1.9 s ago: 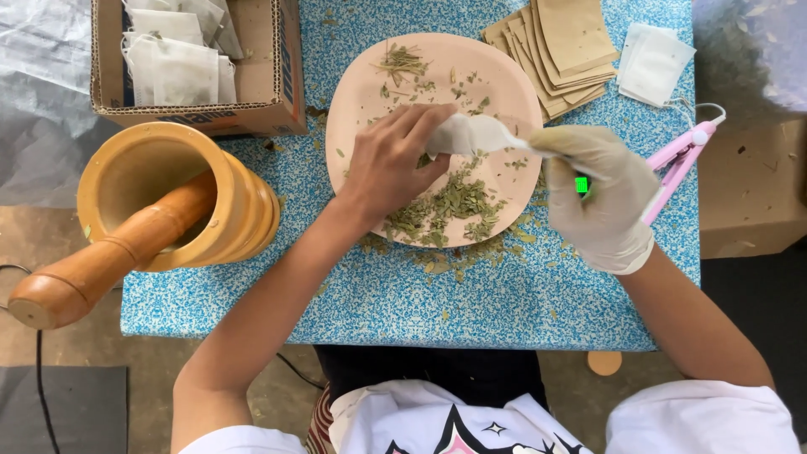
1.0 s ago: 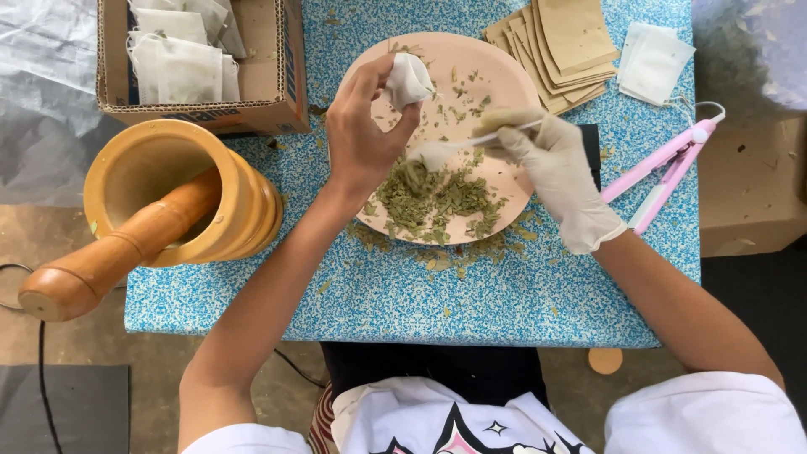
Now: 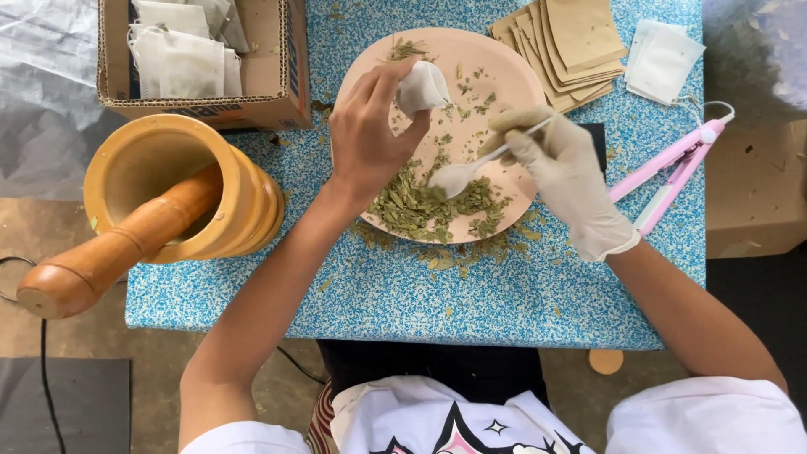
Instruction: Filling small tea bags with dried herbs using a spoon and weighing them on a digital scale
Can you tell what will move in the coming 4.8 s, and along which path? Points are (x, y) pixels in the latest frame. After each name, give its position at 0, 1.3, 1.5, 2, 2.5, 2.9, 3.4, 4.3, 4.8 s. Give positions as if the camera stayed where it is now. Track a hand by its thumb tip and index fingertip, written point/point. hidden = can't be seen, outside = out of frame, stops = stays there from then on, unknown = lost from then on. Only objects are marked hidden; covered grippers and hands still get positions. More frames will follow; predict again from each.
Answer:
white plastic spoon: (482, 161) (540, 102) (496, 124) (464, 159) (458, 85) (447, 138) (483, 150) (569, 104) (524, 136)
small white tea bag: (422, 88) (438, 111) (424, 95) (403, 69) (398, 64) (397, 66) (419, 87) (454, 128) (456, 133)
left hand: (423, 106)/(413, 64) (440, 130)/(432, 86) (426, 112)/(417, 72) (409, 88)/(388, 45) (403, 85)/(384, 50) (402, 85)/(386, 52) (420, 103)/(411, 65) (453, 149)/(452, 105) (453, 148)/(461, 114)
right hand: (507, 135)/(497, 127) (577, 87)/(564, 85) (530, 107)/(521, 96) (487, 152)/(478, 142) (487, 69)/(472, 65) (474, 103)/(459, 107) (509, 130)/(498, 128) (630, 72)/(609, 70) (555, 134)/(546, 126)

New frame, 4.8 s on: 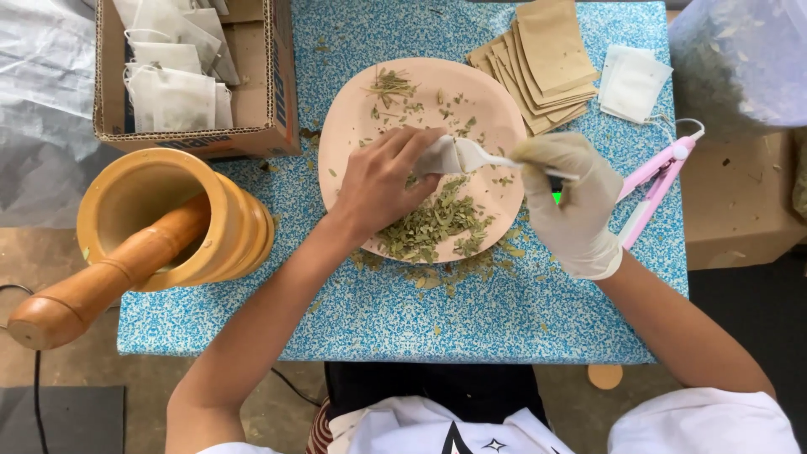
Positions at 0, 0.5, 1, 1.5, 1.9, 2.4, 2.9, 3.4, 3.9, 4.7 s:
white plastic spoon: (497, 160) (495, 163) (470, 184) (450, 199) (532, 146) (473, 170) (455, 167) (471, 174) (467, 170) (457, 181)
small white tea bag: (438, 156) (439, 153) (401, 118) stops
left hand: (436, 171)/(442, 139) (433, 162)/(434, 141) (409, 134)/(399, 102) (406, 130)/(400, 99) (404, 128)/(398, 98) (406, 132)/(402, 97) (402, 131)/(401, 90) (405, 135)/(399, 94) (405, 130)/(401, 94) (403, 136)/(396, 87)
right hand: (525, 158)/(518, 151) (524, 177)/(517, 166) (503, 149)/(492, 147) (479, 171)/(466, 163) (559, 108)/(548, 124) (501, 141)/(492, 145) (486, 159)/(477, 150) (501, 143)/(491, 152) (499, 153)/(488, 151) (488, 158)/(473, 168)

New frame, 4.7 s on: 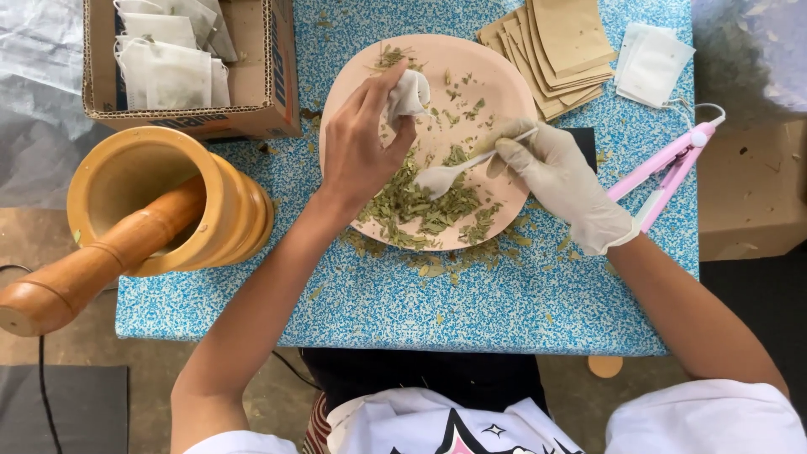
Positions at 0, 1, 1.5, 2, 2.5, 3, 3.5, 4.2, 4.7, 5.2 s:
white plastic spoon: (464, 165) (532, 124) (500, 149) (527, 137) (458, 143) (439, 153) (478, 153) (518, 129) (548, 116) (504, 148)
small white tea bag: (407, 96) (437, 130) (447, 137) (413, 100) (382, 75) (380, 75) (410, 103) (419, 115) (443, 144) (447, 146)
left hand: (409, 117)/(403, 64) (442, 150)/(440, 103) (444, 152)/(449, 118) (417, 120)/(409, 81) (395, 91)/(375, 55) (392, 89)/(372, 56) (410, 118)/(407, 79) (422, 135)/(415, 92) (447, 162)/(448, 118) (446, 163)/(451, 126)
right hand: (498, 142)/(481, 151) (589, 107)/(570, 110) (523, 162)/(516, 153) (572, 154)/(555, 147) (491, 134)/(480, 125) (460, 119)/(449, 134) (510, 131)/(492, 136) (566, 86)/(540, 104) (613, 93)/(580, 98) (528, 149)/(516, 143)

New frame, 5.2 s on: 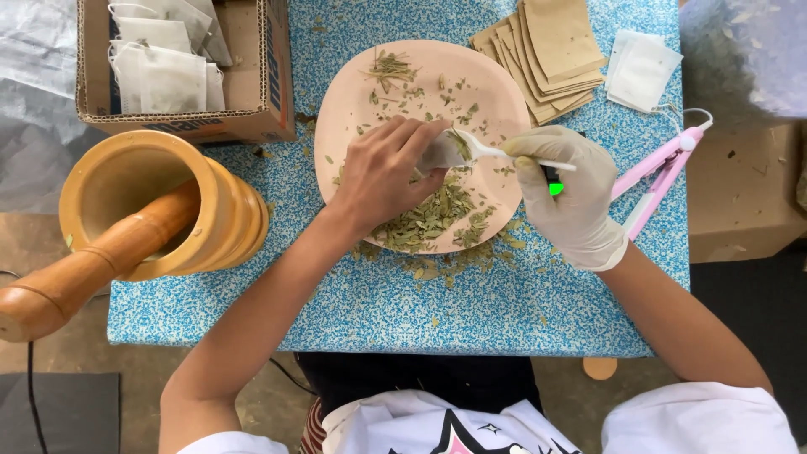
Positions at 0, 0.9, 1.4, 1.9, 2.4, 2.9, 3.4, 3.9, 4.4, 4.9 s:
white plastic spoon: (497, 153) (496, 152) (526, 148) (495, 142) (487, 157) (507, 154) (468, 167) (435, 178) stops
small white tea bag: (441, 151) (441, 150) (443, 150) (440, 143) (442, 168) (455, 175) (444, 136) (461, 151) (450, 130) (471, 157)
left hand: (440, 167)/(445, 131) (441, 160)/(445, 125) (441, 162)/(448, 127) (450, 161)/(448, 128) (436, 147)/(445, 144) (445, 165)/(454, 164) (420, 115)/(427, 118) (446, 140)/(446, 144) (425, 124)/(435, 127) (452, 146)/(455, 145)
right hand: (521, 154)/(509, 148) (520, 157)/(511, 151) (570, 149)/(546, 142) (532, 138)/(511, 135) (518, 147)/(498, 146) (552, 136)/(530, 125) (487, 154)/(478, 135) (493, 142)/(500, 134) (495, 146)/(495, 103) (475, 160)/(486, 155)

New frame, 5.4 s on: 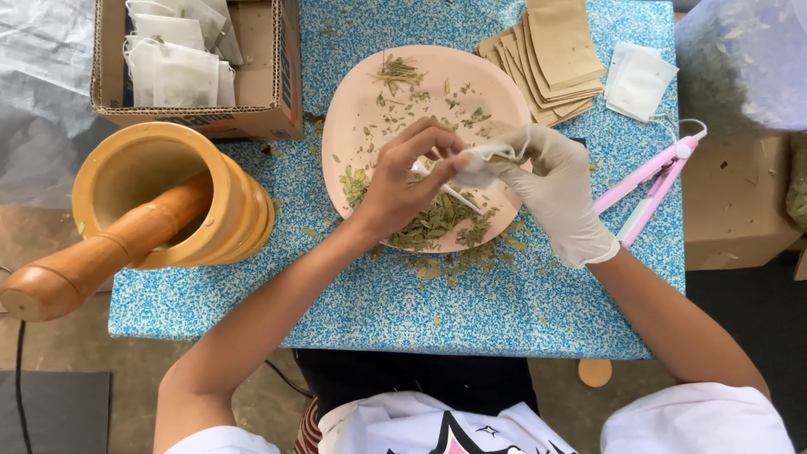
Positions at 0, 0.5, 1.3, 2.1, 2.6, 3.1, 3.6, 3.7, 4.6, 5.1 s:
white plastic spoon: (445, 188) (445, 188) (445, 188) (445, 188) (445, 188) (445, 188) (441, 184) (441, 184) (434, 177) (462, 137)
small white tea bag: (479, 163) (539, 152) (586, 155) (586, 155) (586, 155) (586, 155) (611, 136) (611, 141) (414, 137) (413, 140)
left hand: (471, 160)/(468, 151) (538, 158)/(532, 153) (574, 130)/(566, 133) (569, 131)/(560, 133) (567, 132)/(561, 130) (570, 130)/(561, 131) (588, 150)/(590, 90) (582, 164)/(587, 84) (408, 131)/(405, 149) (420, 141)/(412, 140)
right hand: (484, 155)/(494, 142) (563, 143)/(585, 125) (643, 150)/(641, 156) (635, 155)/(638, 150) (628, 155)/(632, 151) (622, 154)/(625, 156) (638, 149)/(631, 157) (627, 156)/(623, 159) (444, 186)/(461, 180) (493, 146)/(496, 144)

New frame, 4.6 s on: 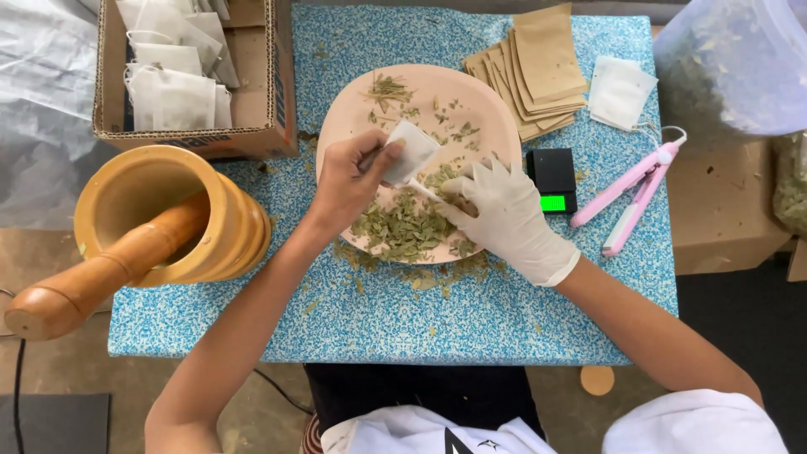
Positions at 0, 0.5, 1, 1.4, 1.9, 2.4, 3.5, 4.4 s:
white plastic spoon: (424, 190) (452, 152) (487, 136) (488, 139) (466, 160) (474, 146) (459, 158) (460, 155)
left hand: (398, 146)/(396, 164) (409, 156)/(401, 155) (406, 155)/(400, 152) (405, 158)/(400, 155) (408, 152)/(409, 154) (400, 180)/(393, 101) (395, 139)/(403, 134) (389, 135)/(398, 131)
right hand: (435, 198)/(451, 192) (481, 158)/(484, 157) (523, 140)/(516, 141) (524, 140)/(517, 143) (500, 154)/(494, 156) (504, 148)/(500, 142) (491, 163)/(483, 154) (494, 157)/(485, 149)

